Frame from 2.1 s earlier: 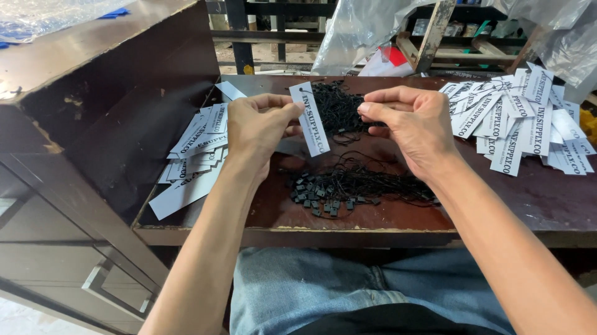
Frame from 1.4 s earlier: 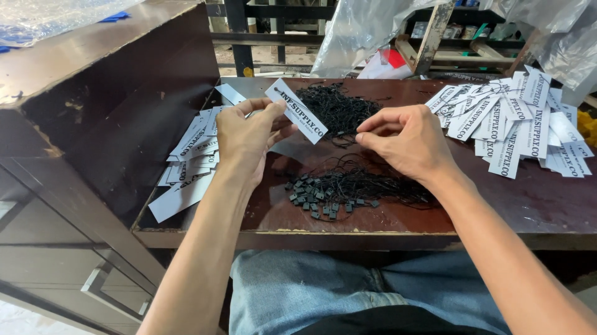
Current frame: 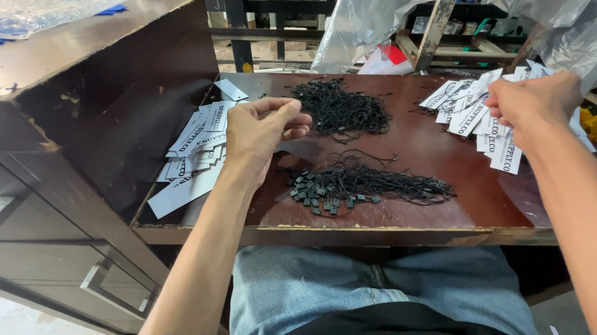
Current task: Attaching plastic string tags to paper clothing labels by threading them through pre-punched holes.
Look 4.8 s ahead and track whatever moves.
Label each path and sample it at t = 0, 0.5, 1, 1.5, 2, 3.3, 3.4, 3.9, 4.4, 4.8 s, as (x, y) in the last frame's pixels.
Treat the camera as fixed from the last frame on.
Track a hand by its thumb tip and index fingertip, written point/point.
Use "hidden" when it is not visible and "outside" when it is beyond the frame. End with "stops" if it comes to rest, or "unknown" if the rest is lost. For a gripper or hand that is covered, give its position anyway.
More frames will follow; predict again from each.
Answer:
white printed paper label: (184, 193) (184, 193) (184, 193) (184, 193) (184, 193) (184, 193) (184, 193) (215, 169) (207, 171) (273, 109)
black plastic string tag: hidden hidden (338, 137) (320, 123) (315, 125) (371, 118) (370, 120) (368, 122) (369, 120) (365, 112)
left hand: (299, 102)/(304, 105) (297, 112)/(304, 111) (293, 113)/(303, 113) (310, 120)/(317, 111) (316, 124)/(320, 113) (220, 110)/(229, 106) (211, 118)/(220, 109) (217, 179)/(217, 161) (227, 163)/(232, 142) (272, 100)/(279, 94)
right hand: (498, 93)/(497, 99) (384, 114)/(382, 115) (339, 130)/(332, 126) (328, 119)/(322, 117) (319, 121)/(317, 123) (378, 118)/(368, 106) (371, 119)/(368, 107) (371, 128)/(368, 114) (372, 124)/(369, 111) (365, 112)/(365, 104)

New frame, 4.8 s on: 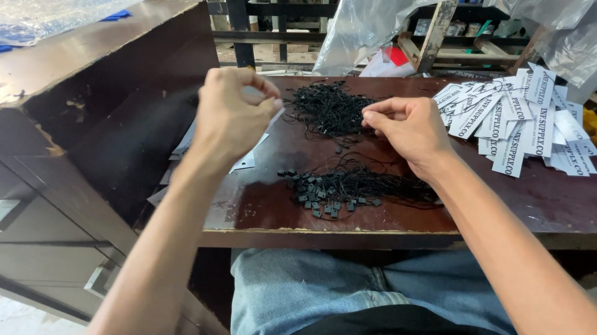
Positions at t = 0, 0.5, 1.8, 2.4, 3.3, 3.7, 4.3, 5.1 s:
white printed paper label: (272, 116) (337, 134) hidden (298, 127) (330, 98) (331, 104) (330, 116) (326, 105)
black plastic string tag: (365, 115) (353, 109) hidden (361, 118) (362, 104) (361, 108) (360, 108) (365, 104)
left hand: (272, 105)/(280, 98) (349, 116)/(346, 116) (336, 136)/(346, 139) (321, 92)/(322, 84) (356, 100)/(355, 90) (349, 94)/(352, 97) (350, 98)/(346, 97) (360, 128)/(361, 114)
right hand: (365, 115)/(365, 107) (352, 105)/(353, 99) (390, 86)/(399, 78) (367, 110)/(372, 103) (363, 112)/(366, 104) (365, 111)/(364, 106) (362, 110)/(362, 105) (364, 99)/(364, 99)

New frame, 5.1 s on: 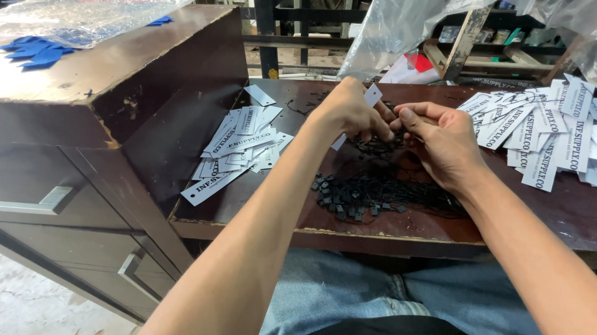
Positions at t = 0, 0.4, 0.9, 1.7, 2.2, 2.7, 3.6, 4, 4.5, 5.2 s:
white printed paper label: (359, 114) (351, 101) (350, 116) (351, 133) (354, 131) (364, 136) (384, 137) (375, 135) (370, 128) (377, 118)
black plastic string tag: (395, 114) (383, 119) (385, 119) (392, 115) (393, 114) (397, 112) (405, 112) (395, 107) (382, 102) (356, 96)
left hand: (388, 137)/(390, 123) (379, 121)/(383, 106) (379, 103)/(341, 88) (368, 69)/(384, 86) (377, 100)/(378, 103) (407, 104)/(396, 115) (390, 111)/(393, 109) (383, 112)/(388, 107) (370, 101)/(372, 95) (345, 103)/(346, 102)
right hand: (395, 109)/(394, 108) (383, 127)/(386, 121) (386, 122)/(388, 118) (393, 111)/(393, 119) (395, 112)/(393, 114) (392, 110)/(391, 111) (401, 113)/(389, 113) (395, 107)/(392, 106) (393, 111)/(393, 106) (387, 139)/(389, 127)

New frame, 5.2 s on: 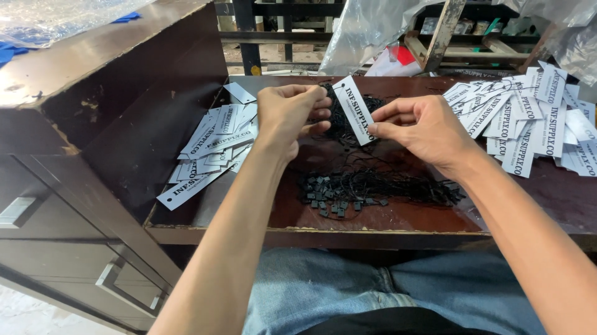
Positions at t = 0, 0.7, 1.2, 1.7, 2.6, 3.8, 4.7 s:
white printed paper label: (355, 111) (369, 109) (377, 109) (382, 97) (378, 98) (329, 117) (321, 116)
black plastic string tag: (334, 88) (311, 93) (306, 92) (296, 91) (325, 95) (323, 101) (307, 93)
left hand: (323, 96)/(324, 95) (276, 101)/(276, 100) (261, 98)/(260, 103) (244, 105)/(245, 108) (300, 112)/(296, 114) (324, 85)/(319, 85) (311, 73)/(307, 80)
right hand: (367, 131)/(368, 120) (387, 130)/(383, 119) (390, 129)/(391, 121) (402, 114)/(401, 106) (398, 119)/(397, 112) (331, 137)/(334, 126) (326, 119)/(329, 119)

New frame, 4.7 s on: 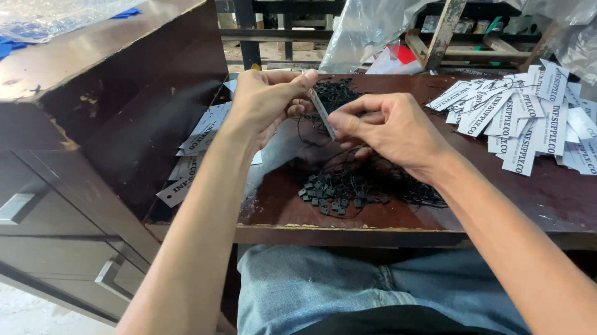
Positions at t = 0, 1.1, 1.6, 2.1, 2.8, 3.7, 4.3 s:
white printed paper label: (323, 114) (471, 65) (493, 75) (518, 86) stops
white printed paper label: (227, 118) (227, 118) (227, 118) (227, 118) hidden hidden (336, 100)
black plastic string tag: hidden hidden hidden hidden (319, 139) (376, 115) (357, 113)
left hand: (313, 71)/(309, 79) (290, 103)/(293, 102) (292, 102)/(296, 108) (296, 119)/(301, 120) (282, 108)/(286, 112) (215, 102)/(224, 106) (320, 111)/(325, 109)
right hand: (328, 117)/(331, 117) (462, 83)/(470, 91) (504, 81)/(515, 90) (366, 124)/(367, 123) (315, 132)/(321, 137) (376, 115)/(375, 108) (359, 115)/(357, 106)

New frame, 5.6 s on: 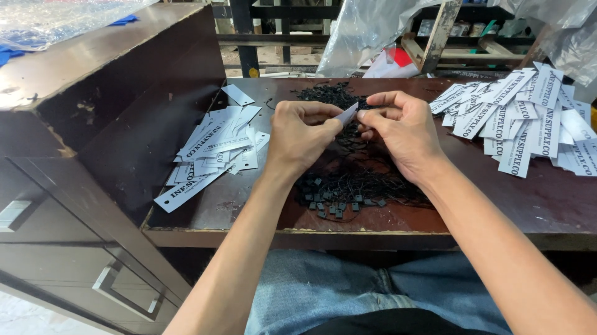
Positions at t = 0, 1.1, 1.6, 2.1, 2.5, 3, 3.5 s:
white printed paper label: (345, 116) (342, 124) (333, 135) (311, 106) (298, 87) (298, 98) (308, 117)
black plastic string tag: (359, 112) (354, 112) (354, 106) (328, 95) (320, 92) (320, 95) (322, 103)
left hand: (334, 121)/(343, 107) (349, 132)/(352, 123) (337, 117)/(344, 100) (295, 96)/(296, 86) (280, 80)/(277, 76) (283, 88)/(277, 68) (295, 105)/(291, 98)
right hand: (358, 114)/(367, 103) (356, 113)/(357, 103) (350, 104)/(354, 99) (359, 104)/(359, 104) (364, 106)/(363, 105) (360, 113)/(360, 110) (362, 113)/(360, 109)

